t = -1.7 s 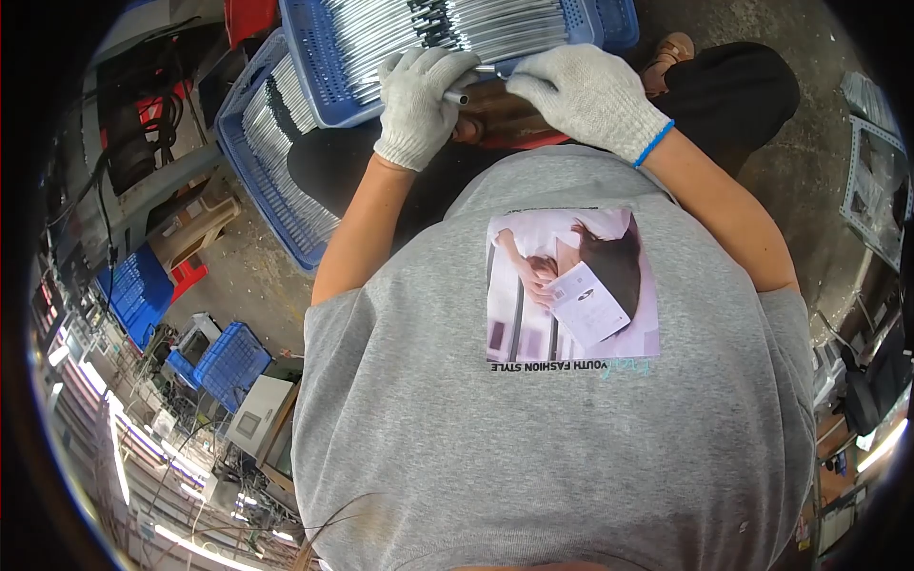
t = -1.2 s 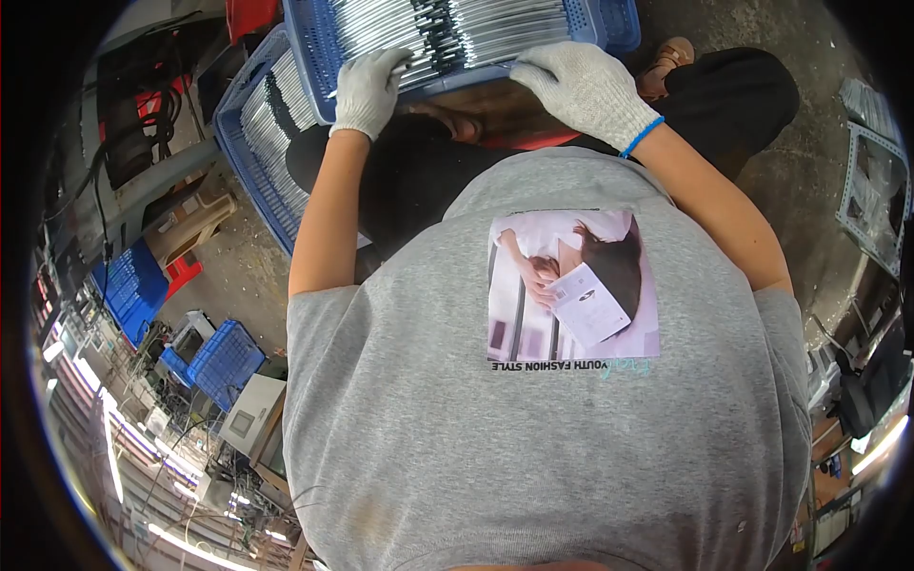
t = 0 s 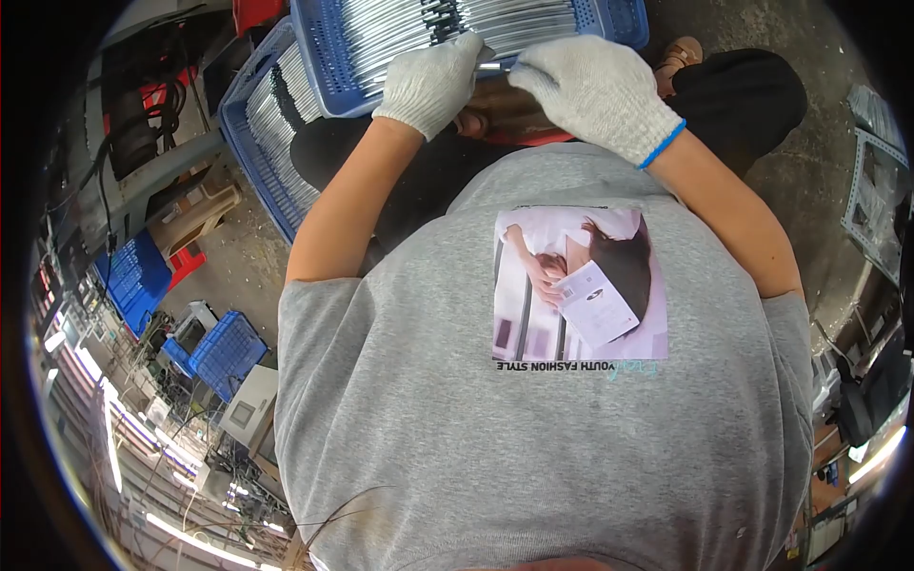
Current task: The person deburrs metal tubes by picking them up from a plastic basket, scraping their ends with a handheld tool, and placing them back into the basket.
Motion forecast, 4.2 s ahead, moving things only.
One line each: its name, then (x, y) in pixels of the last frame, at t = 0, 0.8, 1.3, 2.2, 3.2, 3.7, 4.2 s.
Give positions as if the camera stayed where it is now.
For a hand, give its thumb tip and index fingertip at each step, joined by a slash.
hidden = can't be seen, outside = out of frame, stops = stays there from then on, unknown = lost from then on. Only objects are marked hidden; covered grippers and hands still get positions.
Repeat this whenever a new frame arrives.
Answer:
small metal deburring tool: (507, 70) (509, 71) (514, 60) (568, 83) (586, 69) (605, 46) (599, 57)
bunch of silver metal tubes: (457, 67) (456, 72) (430, 61) outside hidden hidden hidden
bunch of silver metal tubes: hidden hidden hidden hidden (534, 26) (537, 36) (537, 46)
left hand: (467, 59)/(466, 51) (472, 62)/(461, 58) (446, 53)/(432, 53) (526, 1)/outside (536, 34)/(535, 21) (543, 43)/(549, 33) (546, 58)/(554, 41)
right hand: (526, 72)/(540, 72) (529, 64)/(541, 62) (534, 64)/(541, 61) (587, 93)/(589, 88) (603, 78)/(604, 75) (619, 59)/(626, 51) (619, 65)/(621, 62)

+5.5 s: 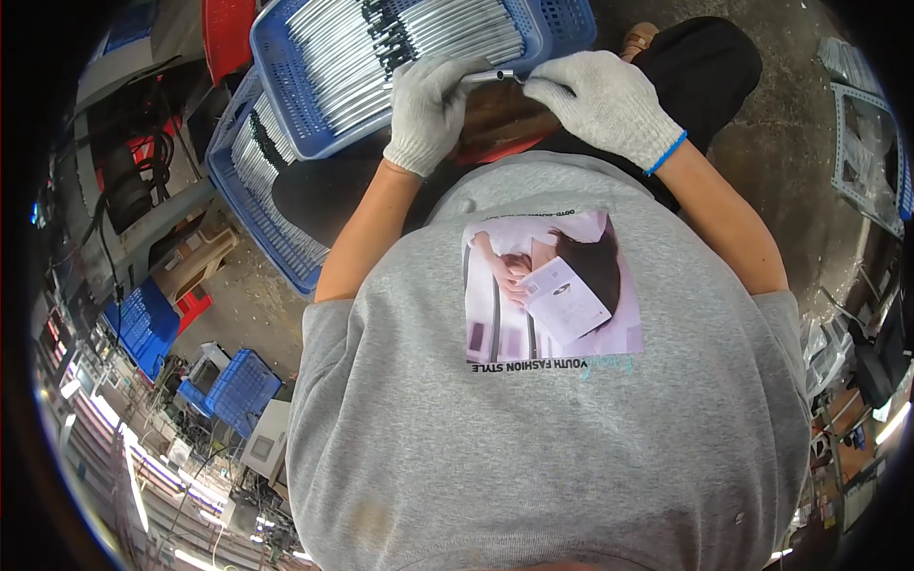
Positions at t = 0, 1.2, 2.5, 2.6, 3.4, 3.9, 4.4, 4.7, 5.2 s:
small metal deburring tool: (518, 80) (515, 90) (488, 80) (486, 70) hidden hidden (517, 38) (513, 45) (512, 54)
bunch of silver metal tubes: (468, 79) (469, 98) (447, 96) (424, 83) (460, 57) hidden hidden hidden hidden
left hand: (471, 83)/(488, 69) (472, 95)/(471, 91) (446, 88)/(445, 82) (423, 82)/(420, 75) (469, 60)/(467, 52) (483, 48)/(484, 46) (457, 45)/(459, 40) (458, 53)/(461, 46) (466, 57)/(464, 46)
right hand: (539, 82)/(544, 80) (534, 97)/(539, 84) (506, 89)/(512, 82) (500, 83)/(507, 73) (524, 111)/(525, 102) (512, 79)/(520, 71) (534, 54)/(541, 41) (535, 58)/(539, 40) (532, 65)/(540, 53)

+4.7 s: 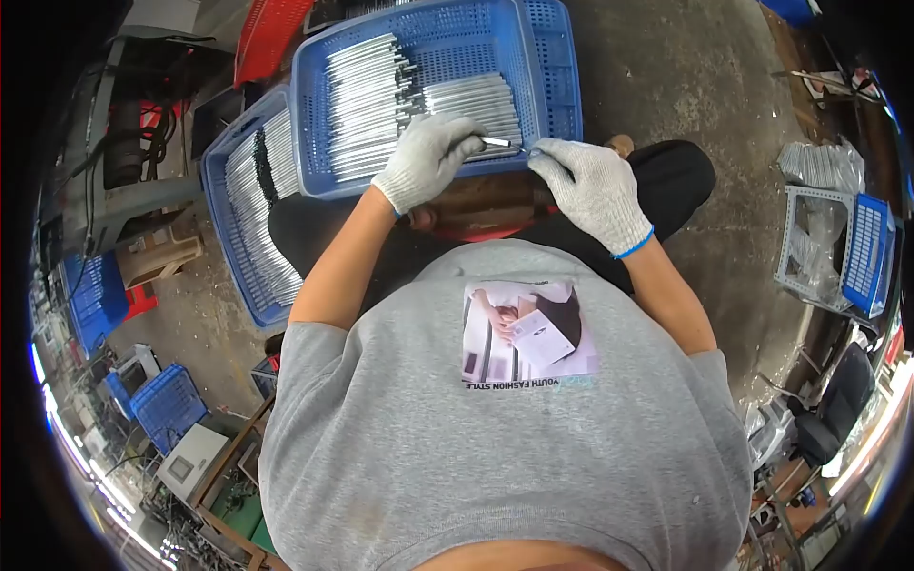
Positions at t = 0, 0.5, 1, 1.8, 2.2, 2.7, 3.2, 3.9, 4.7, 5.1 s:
left hand: (480, 145)/(482, 139) (484, 150)/(485, 140) (482, 153)/(485, 142) (481, 145)/(478, 137) (481, 148)/(478, 140) (491, 150)/(494, 143) (491, 158)/(502, 150) (485, 153)/(499, 142) (475, 151)/(492, 139) (479, 149)/(478, 145)
right hand: (538, 164)/(543, 150) (534, 169)/(540, 160) (532, 169)/(536, 165) (533, 154)/(538, 150) (540, 165)/(550, 160) (547, 169)/(551, 167) (543, 172)/(550, 163) (538, 166)/(545, 160) (532, 163)/(532, 163) (544, 161)/(549, 162)

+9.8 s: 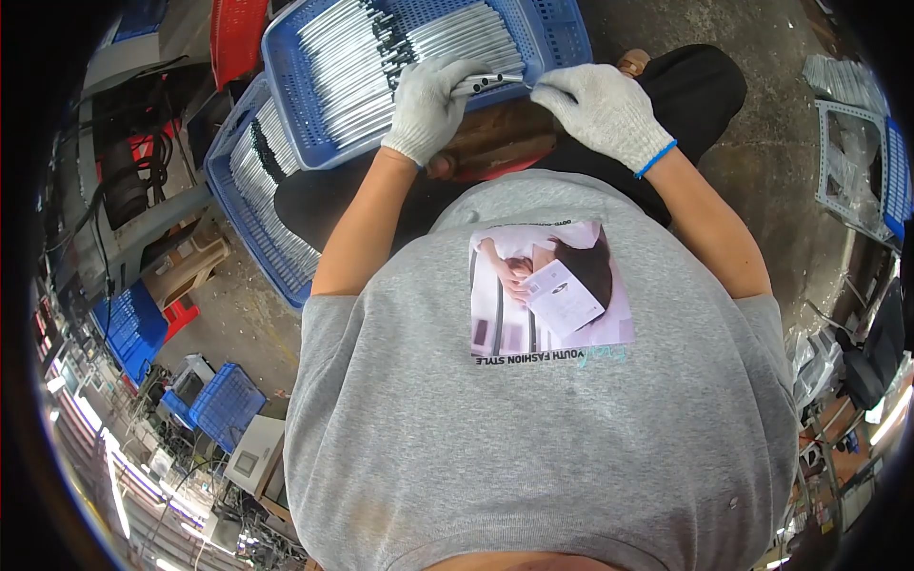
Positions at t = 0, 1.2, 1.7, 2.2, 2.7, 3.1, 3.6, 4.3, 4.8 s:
bunch of silver metal tubes: (474, 83) (474, 87) (484, 66) hidden hidden hidden hidden hidden hidden
bunch of silver metal tubes: hidden hidden hidden (479, 73) (473, 85) (471, 92) (469, 97) (469, 82) (485, 66)

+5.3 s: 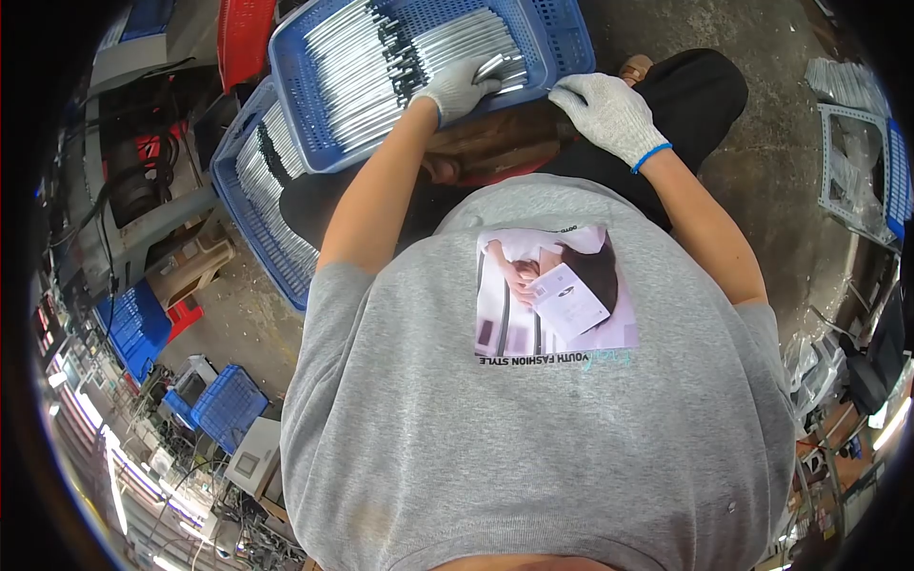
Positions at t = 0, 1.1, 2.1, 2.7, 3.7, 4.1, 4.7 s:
small metal deburring tool: (546, 90) (536, 88) (532, 91) hidden hidden hidden (533, 70)
bunch of silver metal tubes: (484, 69) (478, 95) (486, 92) (491, 75) hidden hidden hidden
bunch of silver metal tubes: hidden hidden hidden hidden (475, 57) (461, 42) (470, 72)
left hand: (495, 83)/(491, 81) (478, 91)/(497, 80) (465, 94)/(488, 74) (489, 98)/(481, 90) (475, 68)/(478, 64) (460, 47)/(469, 40) (469, 81)/(484, 66)
right hand: (556, 96)/(564, 94) (549, 94)/(553, 89) (549, 94)/(552, 94) (548, 76)/(555, 72) (563, 72)/(565, 74) (571, 65)/(571, 56) (550, 78)/(555, 66)

